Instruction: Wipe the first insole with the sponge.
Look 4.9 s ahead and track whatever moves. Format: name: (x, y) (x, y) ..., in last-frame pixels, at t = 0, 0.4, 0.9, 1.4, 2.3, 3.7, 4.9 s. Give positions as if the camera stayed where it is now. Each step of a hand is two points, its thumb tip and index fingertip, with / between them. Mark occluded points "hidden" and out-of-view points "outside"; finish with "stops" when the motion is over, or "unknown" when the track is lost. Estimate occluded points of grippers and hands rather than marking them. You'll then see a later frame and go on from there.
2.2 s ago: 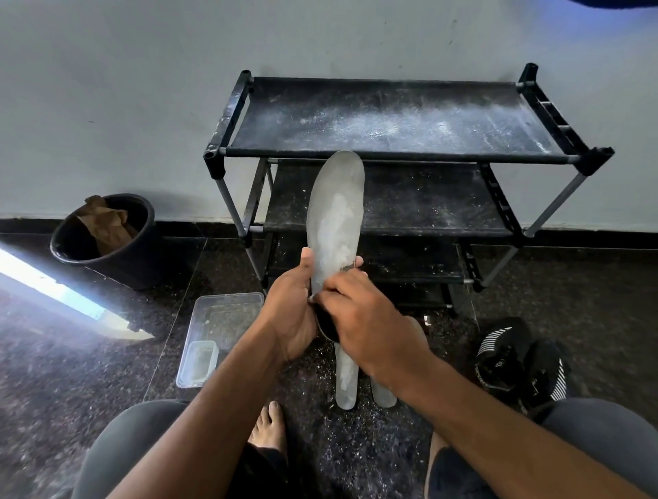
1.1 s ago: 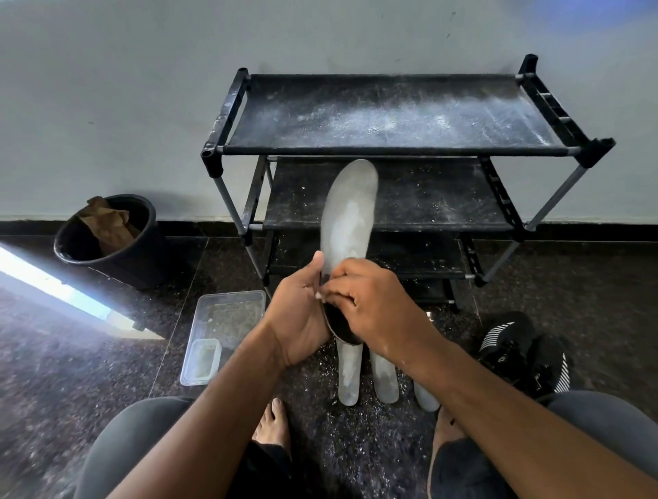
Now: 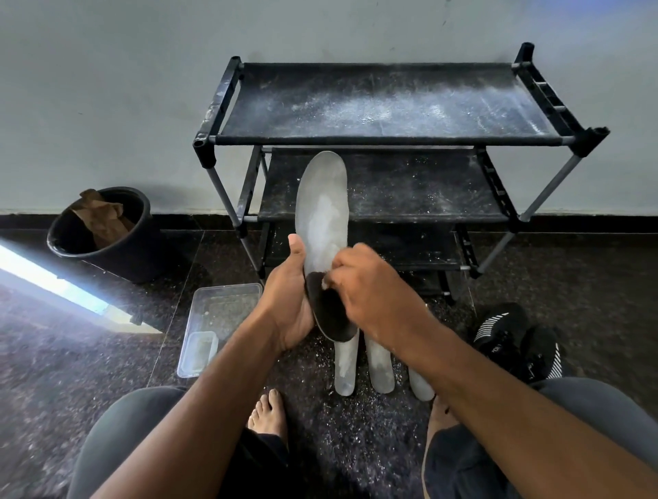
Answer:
dusty grey and black insole: (324, 245) (324, 245) (320, 249) (321, 243) (311, 242) (331, 247) (332, 262)
small beige sponge scrap: (325, 283) (335, 266) (303, 299) (306, 286) (306, 301) (316, 287) (320, 280)
left hand: (293, 238)/(338, 250) (291, 239)/(336, 246) (290, 236)/(339, 259) (289, 233)/(338, 252) (279, 230)/(337, 252) (301, 237)/(349, 254) (304, 236)/(354, 261)
right hand: (336, 284)/(328, 288) (347, 266)/(336, 268) (313, 296)/(305, 298) (315, 285)/(306, 283) (314, 304)/(305, 301) (322, 282)/(319, 278) (321, 272)/(322, 267)

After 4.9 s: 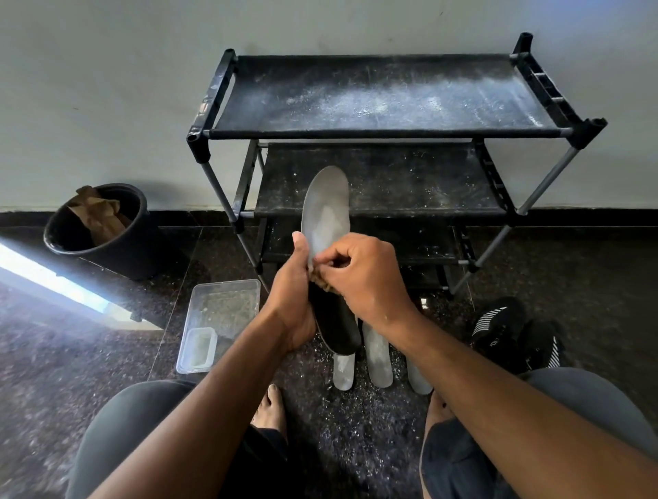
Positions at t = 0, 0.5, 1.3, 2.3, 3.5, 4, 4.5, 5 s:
dusty grey and black insole: (328, 257) (323, 249) (317, 252) (325, 256) (322, 244) (311, 238) (319, 239) (313, 237)
small beige sponge scrap: (316, 275) (321, 259) (313, 269) (318, 266) (321, 281) (304, 273) (308, 265) (305, 286)
left hand: (299, 230)/(350, 255) (288, 229)/(341, 238) (282, 229)/(334, 248) (289, 229)/(332, 252) (287, 227)/(334, 243) (274, 218)/(334, 235) (286, 217)/(340, 237) (280, 215)/(346, 236)
right hand: (316, 267)/(317, 262) (329, 258)/(325, 257) (323, 278)/(313, 277) (330, 279)/(320, 280) (325, 277)/(317, 271) (317, 272)/(309, 260) (313, 268)/(311, 252) (313, 283)/(305, 282)

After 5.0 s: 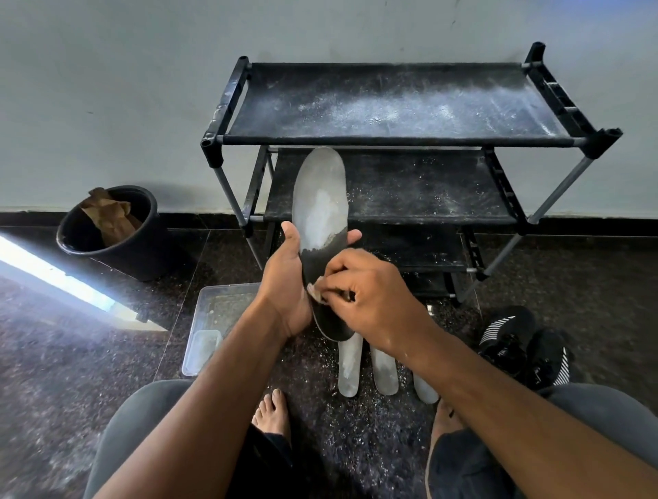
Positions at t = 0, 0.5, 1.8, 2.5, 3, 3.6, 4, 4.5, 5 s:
dusty grey and black insole: (324, 243) (314, 241) (324, 245) (328, 245) (334, 242) (333, 236) (318, 233) stops
small beige sponge scrap: (316, 292) (323, 304) (308, 291) (320, 277) (328, 268) (333, 257) (317, 305) (322, 311) (323, 318)
left hand: (291, 220)/(356, 242) (279, 220)/(349, 233) (291, 222)/(351, 246) (294, 225)/(354, 244) (297, 226)/(354, 240) (303, 227)/(357, 241) (289, 226)/(352, 247) (292, 227)/(354, 244) (296, 230)/(351, 247)
right hand: (323, 289)/(315, 288) (330, 296)/(324, 296) (313, 295)/(306, 298) (331, 279)/(329, 281) (335, 269)/(334, 268) (342, 261)/(343, 264) (323, 306)/(318, 303) (330, 310)/(322, 310) (326, 316)/(319, 316)

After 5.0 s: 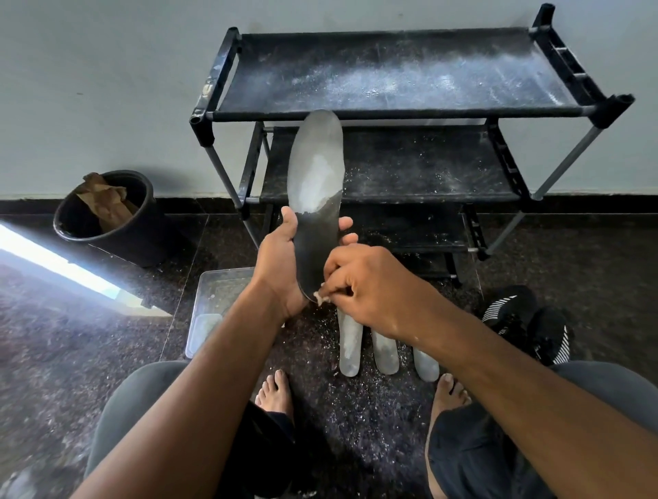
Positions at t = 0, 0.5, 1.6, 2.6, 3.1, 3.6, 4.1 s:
dusty grey and black insole: (317, 208) (337, 215) (343, 245) (347, 248) (339, 249) (347, 260) (346, 257)
small beige sponge scrap: (320, 297) (329, 253) (324, 250) (329, 249) (322, 259) (331, 248) (331, 242)
left hand: (291, 209)/(348, 226) (313, 214)/(357, 231) (315, 217)/(365, 234) (322, 217)/(365, 229) (307, 214)/(354, 228) (325, 220)/(368, 232) (323, 217)/(367, 230)
right hand: (322, 295)/(315, 295) (338, 255)/(332, 256) (330, 253)/(325, 246) (338, 242)/(331, 236) (328, 255)/(324, 243) (338, 241)/(333, 231) (340, 238)/(337, 230)

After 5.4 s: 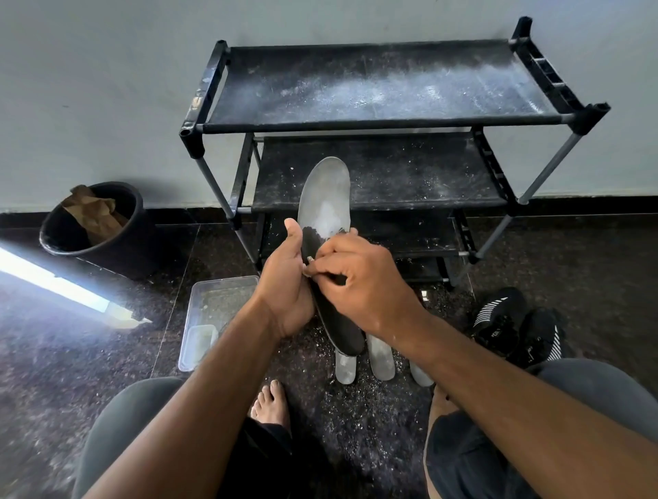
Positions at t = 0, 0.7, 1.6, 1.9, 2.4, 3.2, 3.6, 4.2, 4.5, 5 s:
dusty grey and black insole: (327, 254) (326, 248) (329, 258) (332, 265) (330, 274) (333, 275) (336, 280) (343, 285) (347, 281) (337, 276)
small beige sponge scrap: (308, 269) (322, 259) (319, 259) (346, 248) (319, 259) (317, 256) (325, 244) (328, 238) (340, 224) (315, 258)
left hand: (292, 221)/(345, 235) (287, 218)/(339, 226) (298, 222)/(342, 233) (307, 224)/(351, 235) (305, 222)/(348, 243) (310, 223)/(354, 242) (318, 227)/(362, 245) (333, 242)/(367, 252) (331, 239)/(367, 244) (317, 233)/(350, 239)
right hand: (318, 271)/(309, 267) (330, 263)/(324, 262) (331, 262)/(330, 266) (350, 243)/(345, 244) (335, 262)/(333, 264) (329, 260)/(323, 257) (334, 249)/(328, 245) (332, 238)/(334, 237) (346, 221)/(344, 218) (320, 258)/(322, 258)

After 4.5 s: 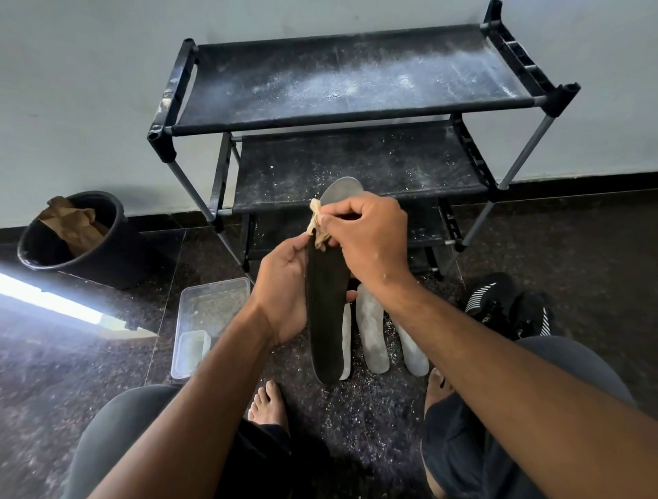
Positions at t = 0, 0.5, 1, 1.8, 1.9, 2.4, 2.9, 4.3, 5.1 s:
dusty grey and black insole: (328, 278) (318, 273) (316, 275) (315, 272) (310, 271) (316, 273) (314, 280) (321, 291) (323, 294)
small beige sponge scrap: (317, 221) (293, 257) (300, 259) (294, 261) (289, 283) (308, 254) (313, 243) (330, 217) (307, 227)
left hand: (309, 237)/(346, 240) (295, 232)/(328, 236) (289, 227)/(330, 230) (285, 224)/(330, 231) (281, 226)/(329, 231) (292, 227)/(333, 232) (287, 224)/(334, 236) (304, 234)/(344, 244) (311, 236)/(343, 237)
right hand: (323, 218)/(320, 215) (299, 257)/(300, 257) (309, 258)/(308, 256) (299, 264)/(296, 263) (299, 285)/(295, 284) (321, 249)/(314, 249) (324, 239)/(318, 240) (338, 218)/(336, 218) (320, 233)/(318, 230)

